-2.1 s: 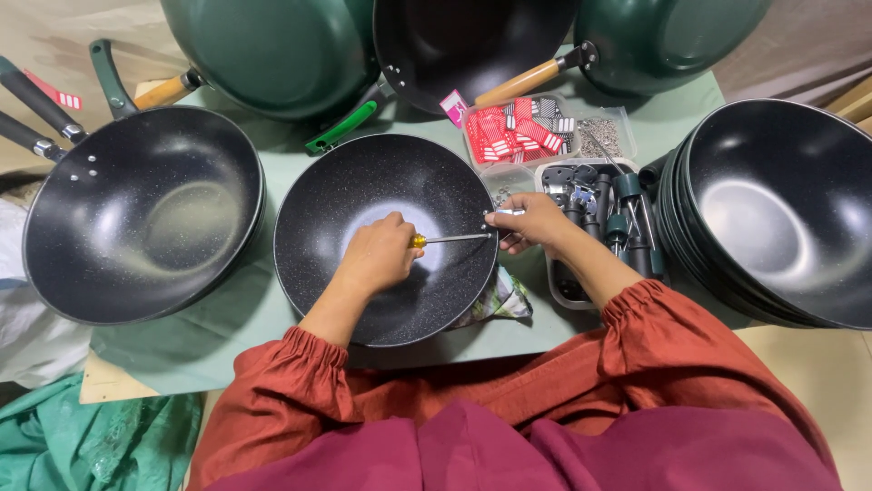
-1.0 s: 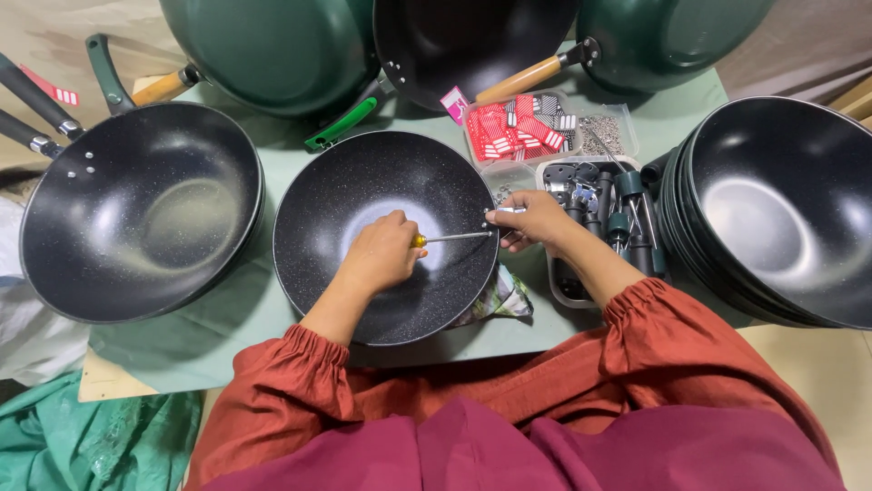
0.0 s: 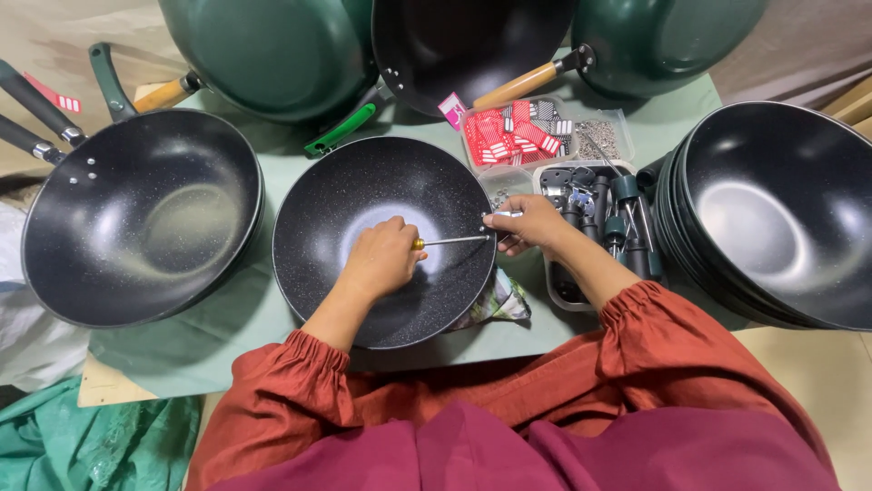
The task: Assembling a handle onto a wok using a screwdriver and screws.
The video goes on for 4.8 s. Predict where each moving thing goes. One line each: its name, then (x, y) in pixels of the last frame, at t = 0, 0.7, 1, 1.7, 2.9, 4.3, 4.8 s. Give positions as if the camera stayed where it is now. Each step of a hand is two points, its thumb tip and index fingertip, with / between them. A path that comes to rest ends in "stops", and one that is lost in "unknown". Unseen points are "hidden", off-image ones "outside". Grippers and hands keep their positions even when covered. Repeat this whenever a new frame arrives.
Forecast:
yellow-handled screwdriver: (422, 244) (422, 251) (421, 255) (474, 246) (536, 284) (536, 265) (557, 294)
small silver socket wrench: (508, 214) (508, 215) (510, 215) (552, 201) hidden hidden hidden
black tubular wok handle: hidden hidden hidden hidden (560, 252) (569, 215) (485, 218)
left hand: (420, 255)/(410, 241) (421, 264)/(410, 251) (420, 269)/(410, 255) (478, 256)/(473, 237) (545, 295)/(529, 282) (543, 298)/(533, 274) (513, 226)/(493, 184)
right hand: (486, 222)/(495, 222) (485, 219)/(492, 220) (488, 217)/(496, 220) (539, 206)/(537, 204) (548, 251)/(548, 243) (562, 236)/(583, 196) (489, 227)/(483, 186)

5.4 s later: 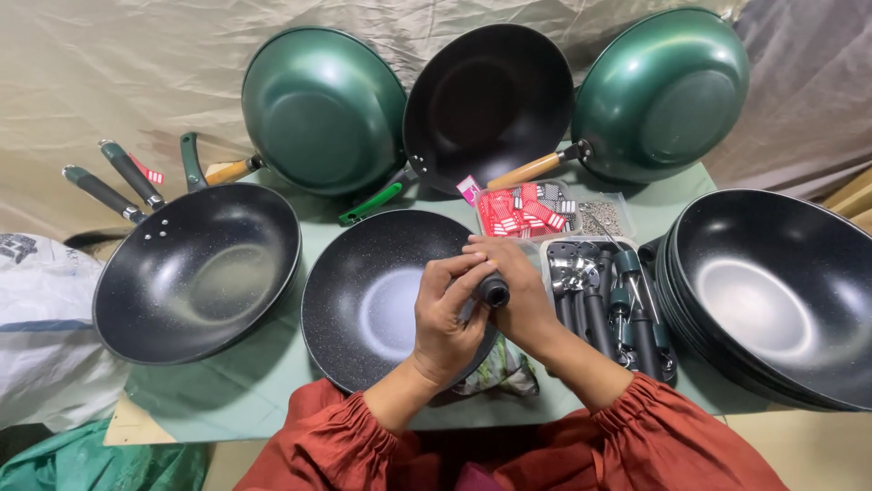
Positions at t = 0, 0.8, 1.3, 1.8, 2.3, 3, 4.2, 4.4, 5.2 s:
black tubular wok handle: (492, 289) (449, 268) (474, 275) (480, 285) (477, 279) (571, 280) (544, 289) (535, 289) (562, 275)
left hand: (489, 285)/(492, 264) (443, 254)/(412, 225) (449, 259)/(463, 270) (466, 271)/(480, 286) (456, 258)/(449, 247) (509, 299)/(503, 274) (511, 309)/(519, 273) (515, 315)/(517, 275) (520, 309)/(523, 292)
right hand: (472, 277)/(475, 256) (453, 307)/(455, 267) (465, 290)/(476, 257) (463, 299)/(476, 263) (482, 302)/(483, 269) (572, 294)/(568, 266) (530, 309)/(533, 291) (519, 311)/(526, 291) (539, 285)/(539, 261)

